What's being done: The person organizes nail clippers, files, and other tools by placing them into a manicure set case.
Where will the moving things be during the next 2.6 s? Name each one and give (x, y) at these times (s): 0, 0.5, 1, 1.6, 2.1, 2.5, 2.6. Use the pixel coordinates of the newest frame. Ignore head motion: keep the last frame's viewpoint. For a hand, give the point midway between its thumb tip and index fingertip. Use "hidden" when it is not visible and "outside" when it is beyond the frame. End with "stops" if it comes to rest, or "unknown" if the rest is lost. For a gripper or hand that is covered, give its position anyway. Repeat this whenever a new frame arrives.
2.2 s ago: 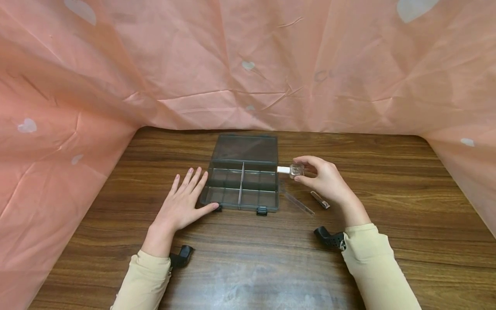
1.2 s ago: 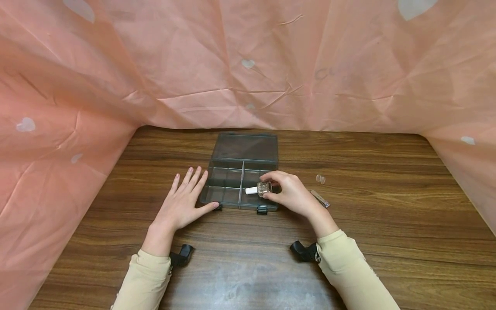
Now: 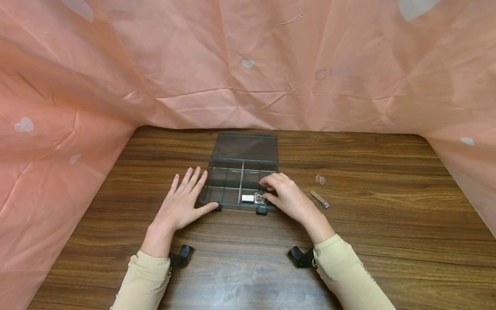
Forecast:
right hand: (266, 190) (290, 175) (322, 176) (326, 179) stops

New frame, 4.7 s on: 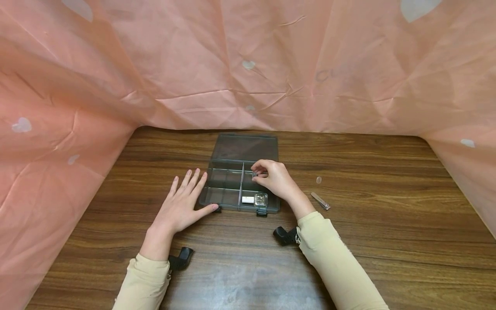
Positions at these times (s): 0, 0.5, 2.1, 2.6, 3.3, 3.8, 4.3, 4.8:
right hand: (256, 175) (255, 175) (255, 175) (261, 170) (320, 171) (324, 178) stops

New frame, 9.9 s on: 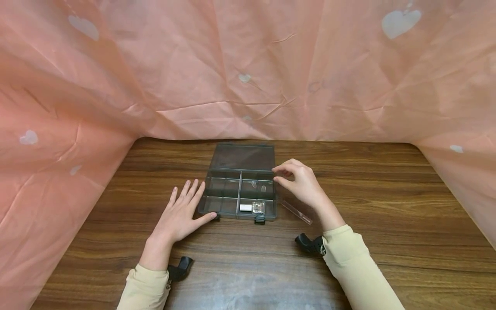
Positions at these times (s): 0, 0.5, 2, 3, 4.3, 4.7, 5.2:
translucent glass nail file: (297, 213) (297, 213) (295, 206) (296, 204) (263, 188) (235, 194) (216, 197)
right hand: (278, 175) (293, 200) (300, 205) (302, 202) (267, 188) (240, 192) (220, 196)

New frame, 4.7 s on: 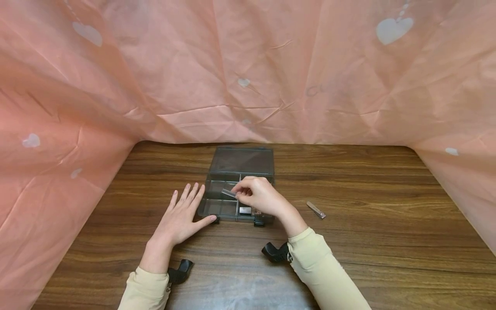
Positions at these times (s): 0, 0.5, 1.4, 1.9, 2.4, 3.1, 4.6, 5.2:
translucent glass nail file: (235, 195) (216, 198) (215, 207) stops
metal nail clipper: (316, 210) (316, 210) (316, 210) (316, 210) (316, 210) hidden (315, 207) (296, 193)
right hand: (239, 194) (220, 198) (220, 205) (221, 202) (250, 194) (303, 193) (321, 208) (302, 195)

